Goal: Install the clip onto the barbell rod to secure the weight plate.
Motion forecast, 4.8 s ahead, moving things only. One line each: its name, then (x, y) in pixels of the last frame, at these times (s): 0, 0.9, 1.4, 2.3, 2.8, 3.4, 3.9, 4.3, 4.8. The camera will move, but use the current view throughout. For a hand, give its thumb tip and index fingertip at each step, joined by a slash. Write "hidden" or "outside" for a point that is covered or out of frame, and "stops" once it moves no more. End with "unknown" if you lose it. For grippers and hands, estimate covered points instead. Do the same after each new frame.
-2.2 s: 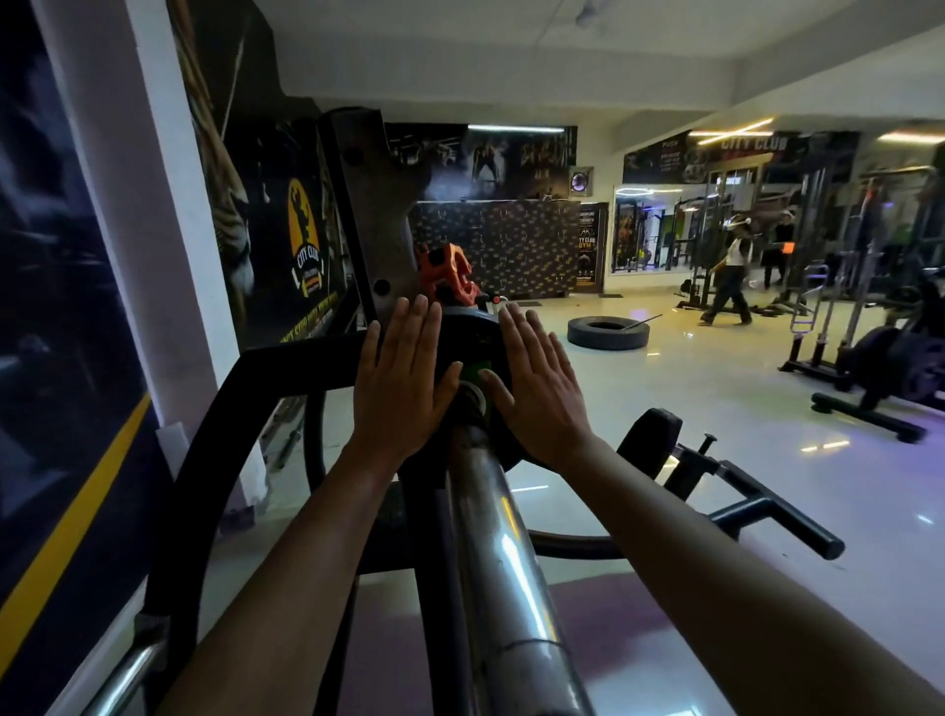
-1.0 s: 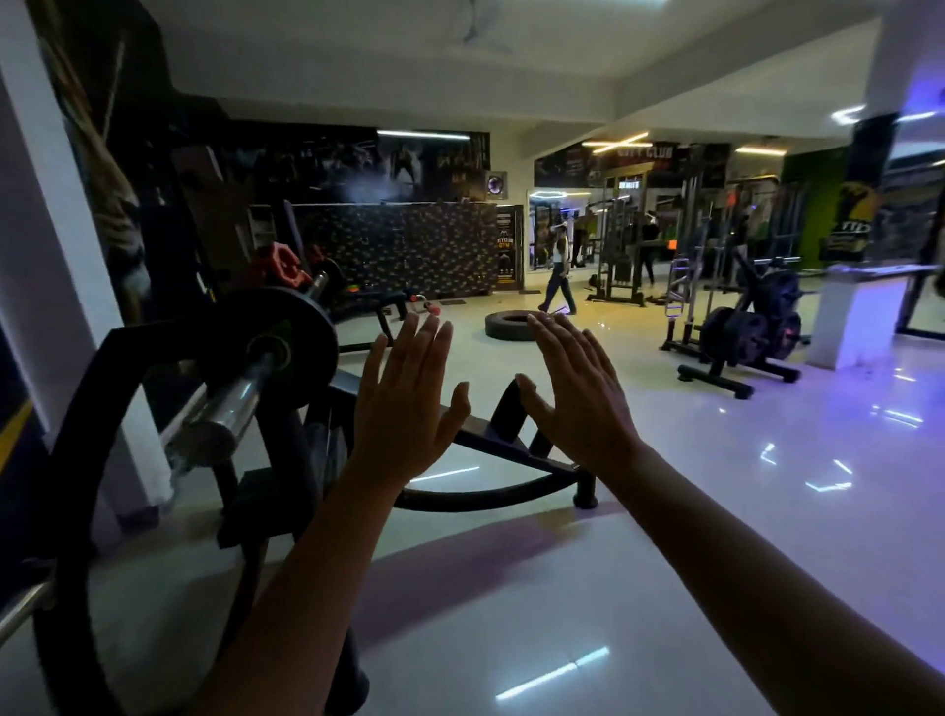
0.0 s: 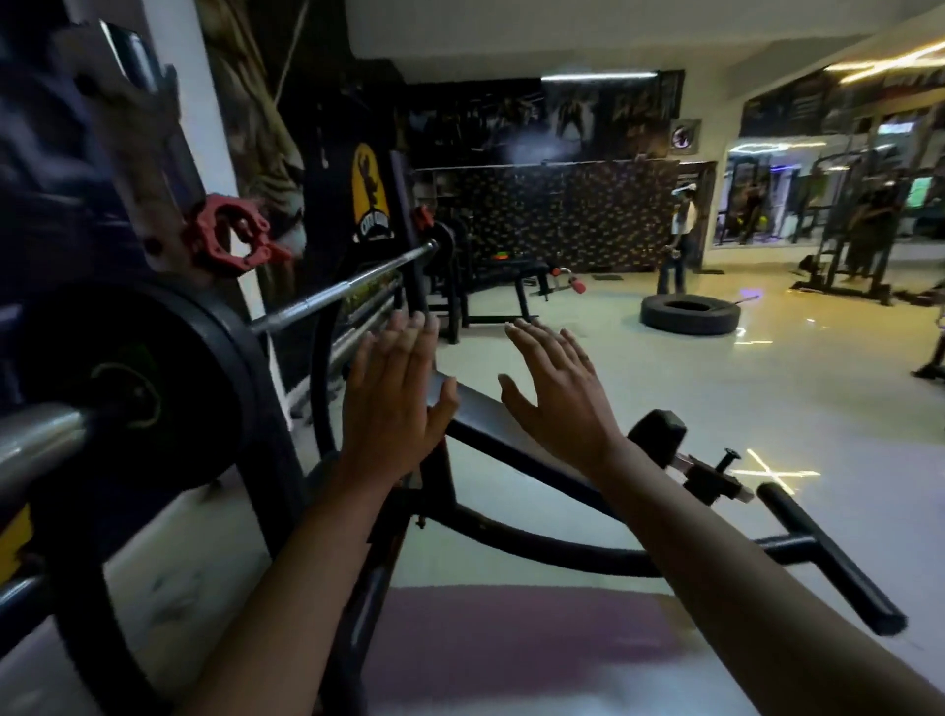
red barbell clip: (232, 233) (232, 233) (217, 236) (247, 242) (75, 452) hidden hidden hidden hidden
left hand: (450, 371)/(431, 318) (282, 248)/(240, 202) (220, 272)/(151, 239) (248, 190)/(200, 176) (49, 434)/outside unknown
right hand: (503, 376)/(511, 330) (301, 264)/(297, 236) (256, 243)/(234, 254) (284, 222)/(249, 219) (126, 350)/(68, 382) unknown

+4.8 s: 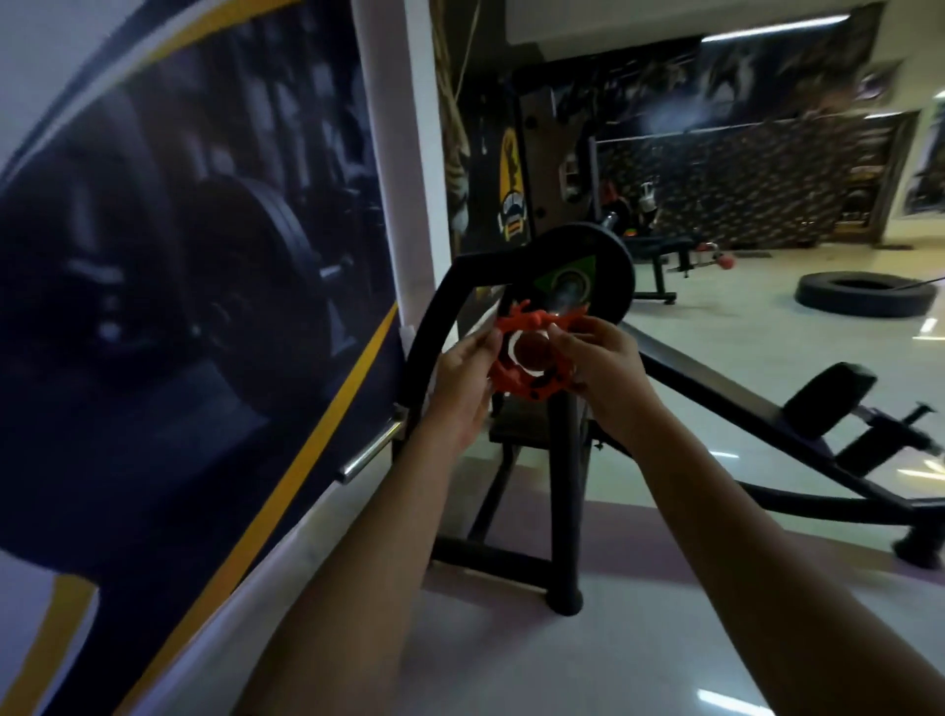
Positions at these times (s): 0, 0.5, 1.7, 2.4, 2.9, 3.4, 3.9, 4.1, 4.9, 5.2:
red barbell clip: (533, 351) (543, 334) (585, 273) (560, 282) (563, 275) (578, 281) (578, 281) (578, 281) hidden hidden
left hand: (499, 334)/(514, 332) (510, 325)/(521, 314) (598, 252)/(565, 268) (548, 257)/(552, 284) (552, 259)/(544, 252) (584, 266)/(581, 231) (757, 374)/(740, 327) (880, 455)/(858, 398) outside outside
right hand: (549, 327)/(549, 321) (560, 322)/(565, 307) (583, 285)/(583, 279) (580, 281)/(582, 278) (581, 275)/(591, 259) (615, 266)/(634, 234) (805, 384)/(827, 336) (942, 473)/outside outside outside

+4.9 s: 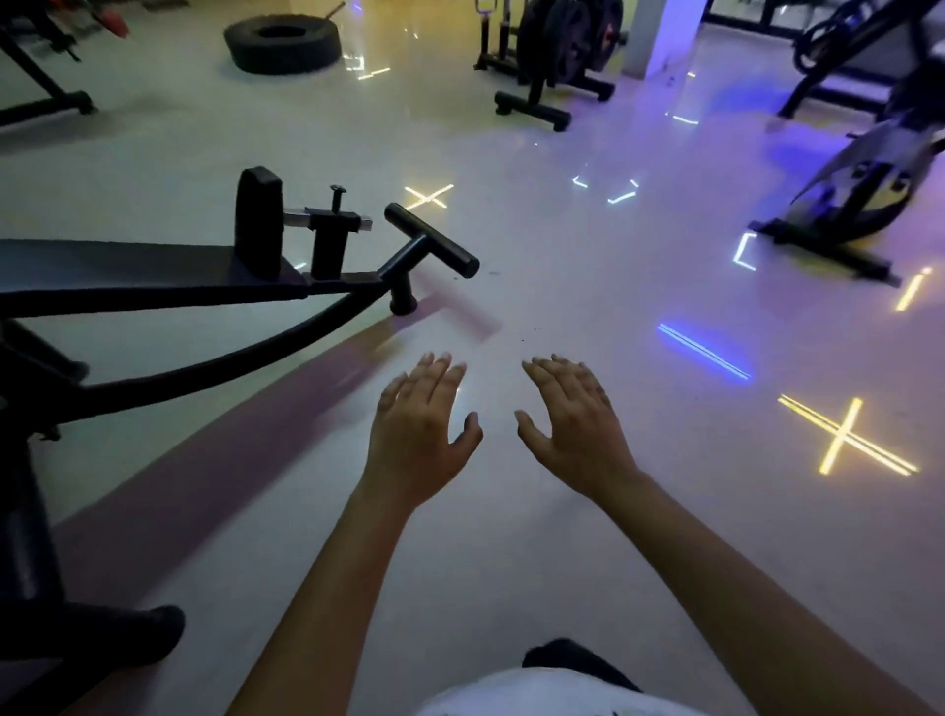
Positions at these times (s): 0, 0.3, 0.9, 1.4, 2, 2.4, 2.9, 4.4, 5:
left hand: (474, 413)/(456, 372) (493, 306)/(482, 285) (491, 160)/(483, 151) (488, 98)/(481, 95) (454, 56)/(442, 58) (379, 37)/(366, 39) (294, 26)/(278, 30) outside outside
right hand: (520, 412)/(530, 366) (533, 311)/(541, 280) (516, 161)/(521, 151) (510, 95)/(513, 93) (465, 60)/(460, 54) (391, 39)/(385, 36) (300, 25)/(291, 29) outside outside

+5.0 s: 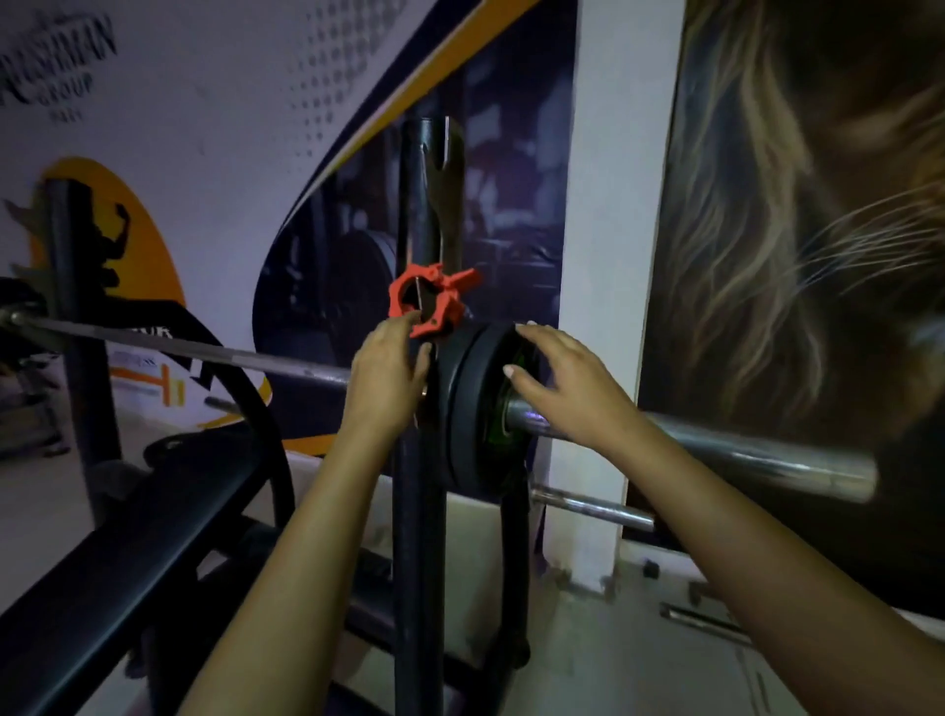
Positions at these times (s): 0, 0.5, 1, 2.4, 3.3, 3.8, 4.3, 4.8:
red barbell clip: (427, 298) (420, 289) (521, 280) (801, 448) (542, 400) (547, 394) (550, 400) (555, 399)
left hand: (425, 342)/(416, 309) (420, 303)/(411, 299) (530, 298)/(515, 289) (829, 455)/(786, 423) (540, 423)/(520, 386) (534, 442)/(541, 327) (527, 437)/(526, 358) (534, 432)/(528, 365)
right hand: (507, 366)/(515, 320) (482, 323)/(482, 308) (539, 257)/(526, 280) (779, 446)/(738, 424) (544, 388)/(522, 354) (550, 379)/(537, 355) (516, 356)/(506, 312) (543, 356)/(535, 309)

